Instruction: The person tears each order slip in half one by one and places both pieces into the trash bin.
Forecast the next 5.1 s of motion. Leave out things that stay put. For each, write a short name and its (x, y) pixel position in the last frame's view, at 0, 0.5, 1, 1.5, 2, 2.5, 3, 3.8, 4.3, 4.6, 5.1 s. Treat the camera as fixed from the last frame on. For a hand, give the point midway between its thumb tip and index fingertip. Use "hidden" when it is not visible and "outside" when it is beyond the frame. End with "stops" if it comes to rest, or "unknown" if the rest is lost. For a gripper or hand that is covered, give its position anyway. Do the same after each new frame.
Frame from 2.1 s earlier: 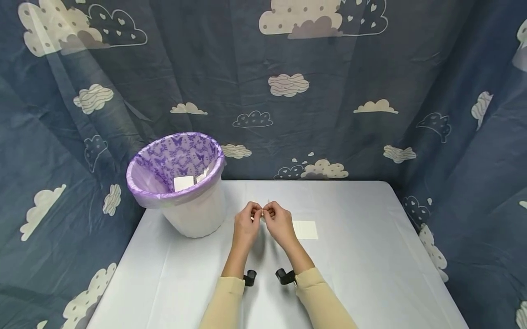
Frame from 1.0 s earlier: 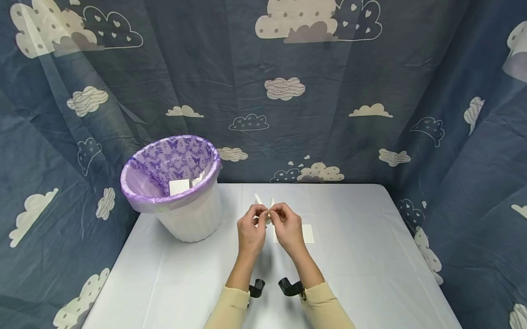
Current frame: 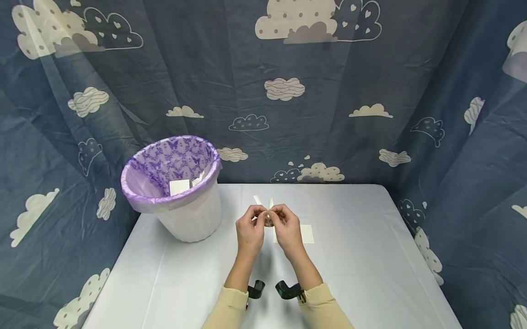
white paper order slip: (265, 207) (265, 208) (265, 207) (265, 206) (264, 204) (263, 201) (264, 200) (264, 200) (250, 196) (244, 197) (243, 196)
left hand: (274, 210) (273, 210) (272, 209) (270, 209) (267, 206) (262, 205) (259, 205) (255, 206) (255, 206) (252, 204) (250, 204)
right hand: (276, 211) (276, 212) (276, 210) (279, 209) (282, 207) (284, 206) (288, 207) (293, 207) (294, 207) (297, 206) (301, 205)

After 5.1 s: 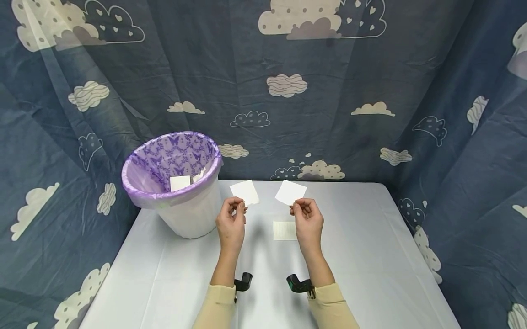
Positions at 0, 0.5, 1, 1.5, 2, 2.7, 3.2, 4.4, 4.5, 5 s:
white paper order slip: (245, 193) (238, 188) (225, 177) (203, 169) (178, 167) (171, 177) hidden hidden hidden hidden
torn half of white order slip: (291, 193) (288, 187) (281, 175) (261, 164) (232, 156) (204, 159) hidden hidden hidden hidden
left hand: (251, 201) (245, 196) (232, 187) (211, 180) (188, 173) (183, 171) (181, 165) (227, 172) (233, 174) (253, 181)
right hand: (302, 203) (300, 197) (292, 186) (274, 173) (245, 163) (213, 162) (211, 160) (253, 177) (257, 179) (281, 189)

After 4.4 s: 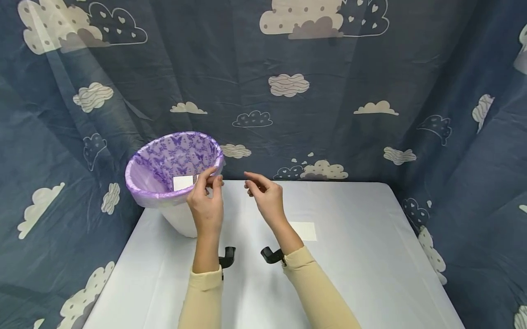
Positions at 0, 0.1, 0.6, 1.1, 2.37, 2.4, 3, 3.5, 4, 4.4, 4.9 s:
left hand: (228, 172) (234, 174) (254, 181) (269, 191) (293, 217) stops
right hand: (254, 177) (258, 178) (283, 189) (302, 201) (308, 216) (308, 216) (307, 218) (307, 219) (304, 221) (302, 223) (299, 220)

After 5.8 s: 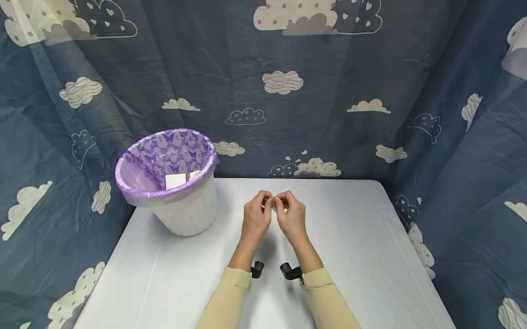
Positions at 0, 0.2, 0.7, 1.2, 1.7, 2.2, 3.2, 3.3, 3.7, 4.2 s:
white paper order slip: (273, 205) (272, 203) (267, 190) (267, 189) (266, 188) (267, 188) (264, 186) (264, 186) (281, 183) (278, 181)
left hand: (280, 198) (278, 196) (273, 191) (272, 190) (269, 189) (263, 188) (248, 188) stops
right hand: (284, 198) (281, 196) (275, 192) (276, 191) (276, 191) (278, 192) (285, 193) stops

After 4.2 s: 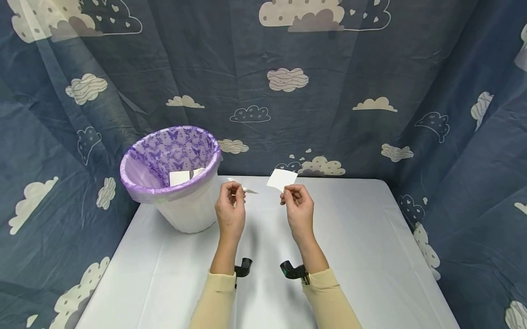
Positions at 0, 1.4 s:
white paper order slip: (282, 180) (220, 156)
torn half of white order slip: (246, 190) (173, 168)
left hand: (249, 186) (183, 172)
right hand: (292, 189) (235, 166)

